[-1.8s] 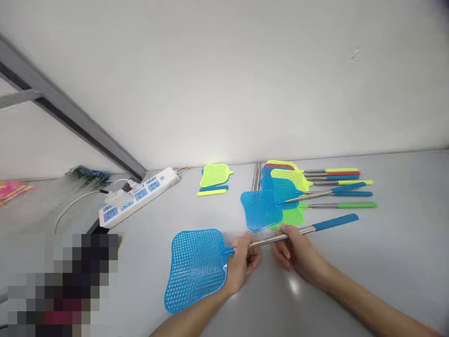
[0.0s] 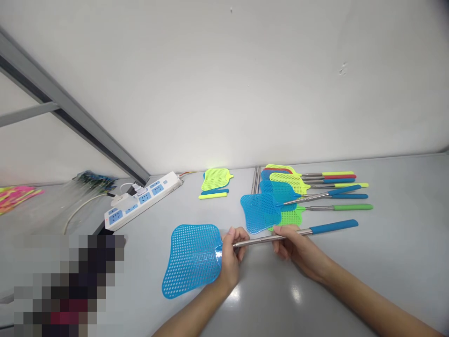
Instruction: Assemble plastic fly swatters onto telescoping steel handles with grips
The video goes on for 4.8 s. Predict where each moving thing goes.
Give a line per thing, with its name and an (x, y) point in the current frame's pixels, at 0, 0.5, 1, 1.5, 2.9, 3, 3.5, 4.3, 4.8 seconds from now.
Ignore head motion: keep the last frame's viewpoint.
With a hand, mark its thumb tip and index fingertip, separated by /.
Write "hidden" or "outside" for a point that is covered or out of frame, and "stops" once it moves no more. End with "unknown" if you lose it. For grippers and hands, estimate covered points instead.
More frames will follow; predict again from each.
blue fly swatter with steel handle and blue grip: (239, 244) (247, 256) (254, 252) (283, 219) (285, 233) (286, 234) (284, 233) (277, 214) (275, 210)
left hand: (235, 226)/(246, 252) (251, 237)/(257, 270) unknown
right hand: (275, 227)/(278, 252) (269, 236)/(272, 268) (273, 230)/(277, 259) (300, 207)/(306, 231) (319, 204)/(327, 229) (318, 208)/(325, 232) (301, 209)/(312, 233) (323, 190)/(327, 209) (320, 191)/(322, 207)

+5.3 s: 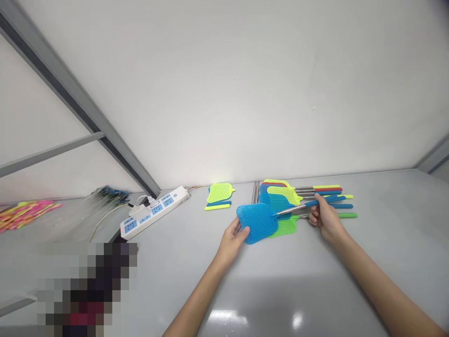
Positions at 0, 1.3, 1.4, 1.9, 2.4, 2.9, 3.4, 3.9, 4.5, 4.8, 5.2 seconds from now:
blue fly swatter with steel handle and blue grip: (283, 213) (305, 214) (305, 211) stops
telescoping steel rod: (254, 193) (254, 193) (252, 193) (248, 193) (260, 216) (273, 226) (265, 220) (264, 217) (266, 216) stops
neon yellow swatter head: (220, 192) (220, 192) (220, 192) (220, 192) (220, 192) (220, 192) (220, 192) (220, 192) (221, 191) (221, 189) (215, 183)
left hand: (251, 228)/(250, 214) (254, 208)/(251, 208) (255, 207)/(251, 209) (250, 201)/(252, 212) (251, 227)/(255, 237) (254, 232)/(261, 233) (241, 219)/(245, 211) (222, 210)/(219, 199) (223, 206)/(224, 202) (223, 206)/(223, 202) (214, 204)/(215, 195)
right hand: (315, 194)/(318, 207) (305, 203)/(310, 217) (298, 205)/(303, 219) (277, 214)/(277, 228) (274, 220)/(268, 221) (271, 216)/(267, 232) (263, 212)/(250, 218) (268, 210)/(253, 215) (272, 207)/(257, 212) stops

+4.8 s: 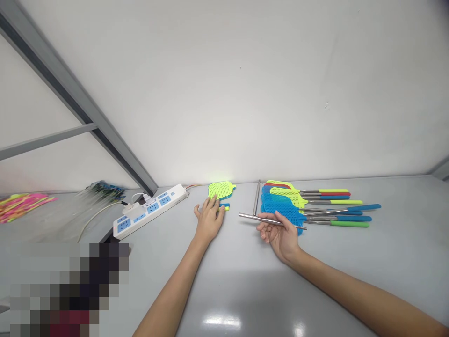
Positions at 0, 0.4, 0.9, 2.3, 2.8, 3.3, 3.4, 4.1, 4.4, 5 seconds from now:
telescoping steel rod: (272, 222) (272, 221) (272, 220) (285, 211) (288, 212) (287, 212) stops
neon yellow swatter head: (221, 189) (215, 183) (217, 205) (239, 231) (240, 232) (240, 234) stops
left hand: (223, 207)/(224, 202) (213, 206)/(215, 196) (214, 216)/(221, 205) (230, 216)/(228, 213) (231, 215)/(231, 214) (229, 217)/(229, 216) (229, 217)/(230, 216) (229, 217)/(230, 217) (228, 217)/(229, 217) (232, 217)/(233, 217)
right hand: (276, 212)/(260, 217) (276, 212)/(260, 216) (276, 211)/(258, 210) (285, 211)/(278, 210) (285, 210)/(278, 213) (284, 210)/(278, 214) (284, 210)/(278, 214) (283, 211)/(276, 215) (287, 210)/(279, 213) (282, 211)/(278, 217)

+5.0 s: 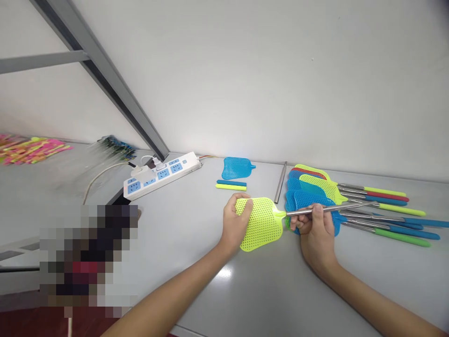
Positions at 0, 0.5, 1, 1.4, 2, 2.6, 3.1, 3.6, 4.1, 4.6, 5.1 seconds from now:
telescoping steel rod: (321, 210) (320, 211) (321, 208) (321, 209) (322, 209) (295, 211) (280, 229) (281, 230) (285, 240) (289, 244) (292, 244)
neon yellow swatter head: (260, 224) (259, 224) (258, 224) (258, 223) (256, 221) (245, 209) (225, 205) (224, 202) (219, 211) (222, 215) (225, 215)
left hand: (252, 202)/(252, 201) (252, 202)/(251, 202) (252, 202)/(250, 202) (252, 201)/(249, 201) (250, 198)/(248, 199) (238, 187)/(236, 188) (225, 181)/(222, 183) (223, 179)/(220, 181) (226, 189)/(223, 191) (232, 192)/(228, 196) (234, 192)/(230, 195)
right hand: (318, 207)/(310, 212) (314, 207)/(310, 216) (311, 205)/(309, 213) (312, 205)/(309, 214) (317, 205)/(307, 211) (293, 216)/(281, 216) (279, 230)/(263, 210) (279, 229)/(264, 210) (281, 243)/(262, 227) stops

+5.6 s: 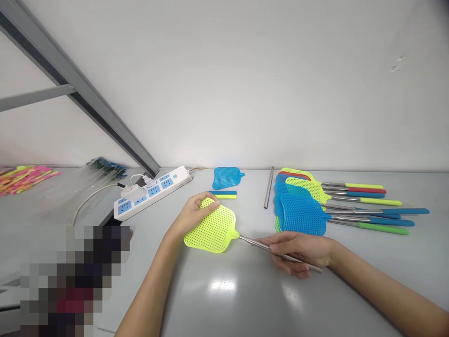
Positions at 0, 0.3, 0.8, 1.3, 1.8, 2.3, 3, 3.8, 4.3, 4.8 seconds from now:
telescoping steel rod: (281, 254) (296, 266) (297, 265) (294, 260) (292, 258) (286, 242) (273, 219) (280, 217) (282, 219) (278, 216)
neon yellow swatter head: (213, 227) (221, 234) (224, 235) (221, 232) (227, 238) (216, 241) (213, 243) (213, 249) stops
left hand: (220, 204)/(218, 206) (229, 208)/(226, 210) (232, 208)/(227, 212) (230, 208)/(227, 211) (245, 224)/(244, 218) (267, 246)/(255, 253) (257, 229)/(253, 240) (258, 234)/(259, 237) stops
right hand: (273, 250)/(253, 246) (270, 247)/(264, 264) (271, 246)/(266, 266) (270, 244)/(259, 260) (271, 243)/(255, 255) (269, 234)/(292, 259) (266, 234)/(249, 244) (235, 205)/(230, 202) (225, 202)/(223, 194) (228, 198)/(231, 196)

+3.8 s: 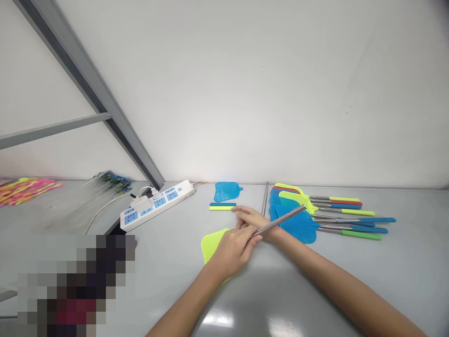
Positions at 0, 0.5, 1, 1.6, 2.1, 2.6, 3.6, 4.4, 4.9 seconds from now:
telescoping steel rod: (276, 223) (277, 224) (274, 222) (269, 217) (256, 211) (255, 211) (249, 210) (253, 211) (248, 215)
neon yellow swatter head: (218, 252) (217, 252) (216, 252) (215, 256) (213, 257) stops
neon yellow handle grip: (222, 208) (223, 208) (229, 204) (283, 180) (281, 182) (287, 177) (290, 182) (285, 181) (272, 190)
left hand: (258, 237)/(259, 241) (258, 238)/(257, 245) (257, 236)/(256, 242) (254, 232)/(257, 232) (247, 225)/(251, 227) (246, 224)/(250, 226) (244, 222)/(246, 224) (245, 223)/(248, 227) (245, 223)/(247, 227)
right hand: (236, 214)/(232, 212) (227, 212)/(225, 206) (230, 208)/(233, 207) (283, 178)/(279, 183) (282, 179)/(279, 186) (288, 176)/(282, 183) (274, 187)/(271, 188) (274, 186)/(270, 193) (260, 195)/(257, 205)

